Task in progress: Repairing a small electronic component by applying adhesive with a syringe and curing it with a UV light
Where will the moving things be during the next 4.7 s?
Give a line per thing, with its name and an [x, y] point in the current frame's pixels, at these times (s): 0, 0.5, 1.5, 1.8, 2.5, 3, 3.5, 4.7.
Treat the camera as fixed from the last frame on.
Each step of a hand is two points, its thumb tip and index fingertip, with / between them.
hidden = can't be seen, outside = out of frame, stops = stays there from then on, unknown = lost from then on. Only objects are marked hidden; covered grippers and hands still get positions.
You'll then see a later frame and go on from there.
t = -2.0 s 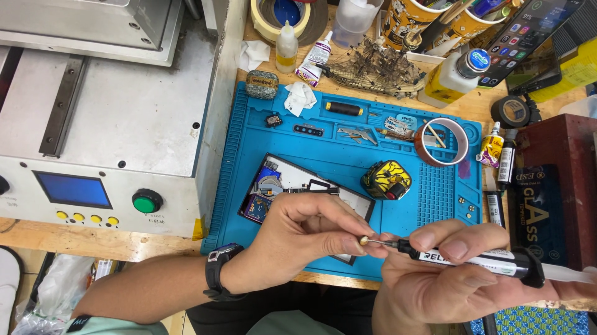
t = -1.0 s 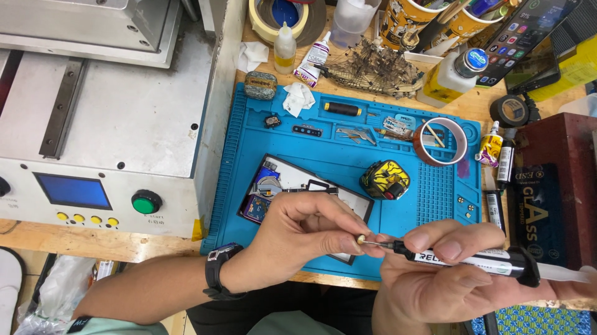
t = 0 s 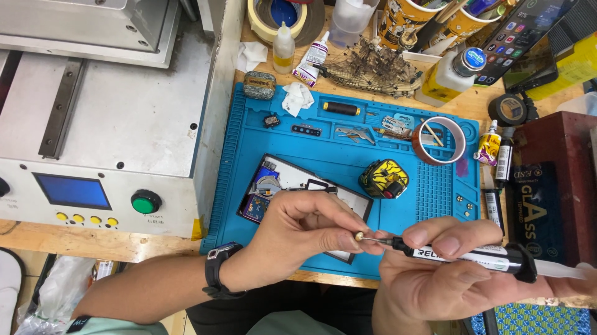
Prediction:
small gold round component: [359, 236] [362, 236] [359, 234] [359, 235] [359, 235] [359, 236] [359, 226] [333, 161]
black adhesive syringe with white and blue label: [476, 257] [476, 258] [474, 256] [474, 256] [475, 255] [475, 254] [500, 256] hidden
left hand: [357, 245]/[363, 229] [359, 247]/[365, 232] [358, 243]/[363, 229] [358, 244]/[362, 230] [358, 243]/[363, 230] [357, 244]/[363, 230] [358, 232]/[359, 222] [331, 168]/[337, 156]
right hand: [487, 275]/[555, 269] [486, 270]/[567, 283] [476, 270]/[563, 286] [483, 274]/[568, 280] [482, 271]/[555, 266] [481, 269]/[576, 272] [551, 273]/outside [402, 233]/[407, 185]

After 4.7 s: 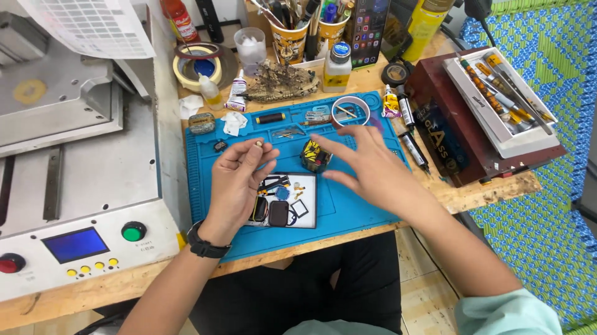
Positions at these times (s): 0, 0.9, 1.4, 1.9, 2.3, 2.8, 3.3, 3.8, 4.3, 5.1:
small gold round component: [258, 143] [280, 155] [279, 157] [290, 135] [289, 151] [291, 155] stops
yellow and green patterned UV lamp: [315, 155] [311, 134] [305, 138] [320, 116] [311, 133] [314, 137] stops
left hand: [257, 148]/[261, 140] [278, 155]/[281, 155] [281, 159]/[283, 160] [288, 141]/[291, 136] [290, 153]/[292, 149] [293, 157]/[291, 150] [294, 158]/[291, 151] stops
right hand: [325, 174]/[317, 141] [346, 126]/[318, 110] [336, 131]/[307, 117] [357, 109]/[330, 91] [345, 121]/[317, 108] [343, 126]/[316, 113] [344, 126]/[316, 113] [343, 126]/[316, 114] [345, 130]/[318, 116] [344, 134]/[317, 119]

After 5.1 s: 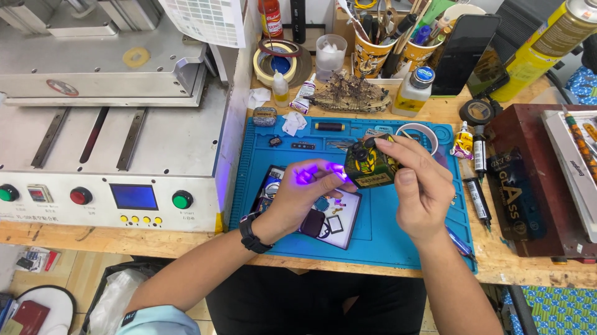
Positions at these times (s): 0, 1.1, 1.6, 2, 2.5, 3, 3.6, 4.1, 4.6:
small gold round component: [343, 174] [343, 174] [345, 175] [345, 176] [346, 176] [344, 180] [341, 189] stops
yellow and green patterned UV lamp: [371, 163] [371, 163] [372, 164] [374, 166] [376, 167] [383, 171] [387, 192] [402, 200] [399, 196]
left hand: [344, 176]/[346, 172] [346, 176]/[346, 173] [344, 176]/[346, 173] [345, 177]/[349, 173] [345, 179]/[349, 176] [342, 182]/[344, 183] [335, 198]/[337, 185] [331, 200]/[334, 183] [338, 203]/[335, 182]
right hand: [408, 169]/[382, 145] [408, 170]/[382, 146] [408, 169]/[383, 145] [415, 171]/[387, 146] [416, 174]/[390, 149] [424, 186]/[401, 158] [401, 196]/[407, 194] [432, 215]/[427, 205] [438, 220]/[427, 194]

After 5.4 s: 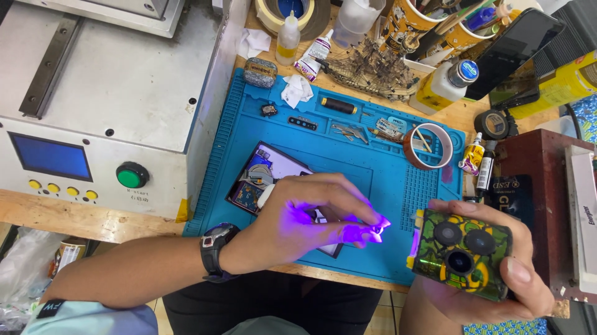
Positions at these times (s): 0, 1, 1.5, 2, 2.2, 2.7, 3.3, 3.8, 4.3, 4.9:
yellow and green patterned UV lamp: [460, 253] [458, 251] [457, 246] [453, 246] [452, 245] [454, 246] [453, 246] [452, 243] stops
right hand: [529, 313]/[510, 271] [529, 308]/[507, 268] [511, 285]/[504, 262] [512, 301]/[500, 257] [513, 300]/[498, 258] [512, 299]/[502, 260] [517, 302]/[501, 250] [519, 298]/[497, 249] [514, 296]/[495, 249] [517, 296]/[492, 247]

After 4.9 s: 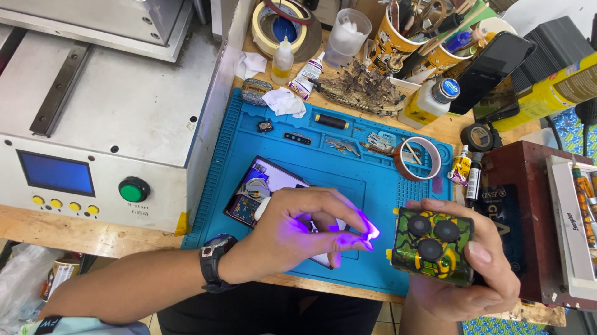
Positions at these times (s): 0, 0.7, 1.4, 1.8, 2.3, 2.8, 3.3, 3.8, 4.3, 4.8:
small gold round component: [372, 234] [374, 238] [373, 240] [373, 238] [356, 190] [363, 235] [372, 286] outside [388, 275] outside
black adhesive syringe with white and blue label: hidden hidden hidden hidden hidden [461, 298] [477, 281] [532, 308] [490, 264] outside
yellow and green patterned UV lamp: [433, 246] [430, 248] [428, 251] [435, 250] [380, 166] [346, 175] [349, 180] stops
left hand: [360, 250]/[364, 230] [362, 253]/[366, 234] [361, 251]/[365, 234] [360, 252]/[364, 233] [356, 200]/[355, 177] [349, 192]/[345, 180] [368, 294]/[374, 278] outside/[391, 330] [383, 286]/[389, 267] outside
right hand: [497, 295]/[473, 250] [495, 302]/[472, 255] [491, 301]/[470, 259] [497, 302]/[482, 260] [410, 177]/[405, 150] [364, 214]/[378, 179] [453, 275]/[466, 255] [546, 306]/[551, 243] [476, 277]/[524, 240] outside

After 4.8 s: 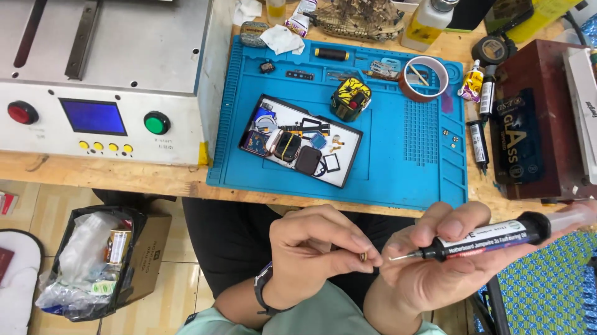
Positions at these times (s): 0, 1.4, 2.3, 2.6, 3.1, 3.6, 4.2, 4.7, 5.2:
small gold round component: [364, 257] [359, 285] [360, 278] [362, 274] [360, 270] [361, 268] [363, 264] stops
black adhesive syringe with white and blue label: [490, 239] [476, 285] [476, 271] [473, 267] [470, 265] [471, 263] [472, 261] stops
left hand: [369, 267]/[363, 244] [364, 298]/[357, 272] [365, 290]/[357, 264] [365, 286]/[357, 260] [363, 279]/[355, 254] [365, 278]/[359, 254] [367, 274]/[360, 250] stops
right hand: [467, 254]/[540, 230] [447, 300]/[514, 266] [502, 286]/[566, 279] [467, 270]/[571, 269] [449, 267]/[568, 269] [446, 268]/[566, 266] [448, 269]/[563, 263] [451, 274]/[561, 263] [448, 269]/[563, 261]

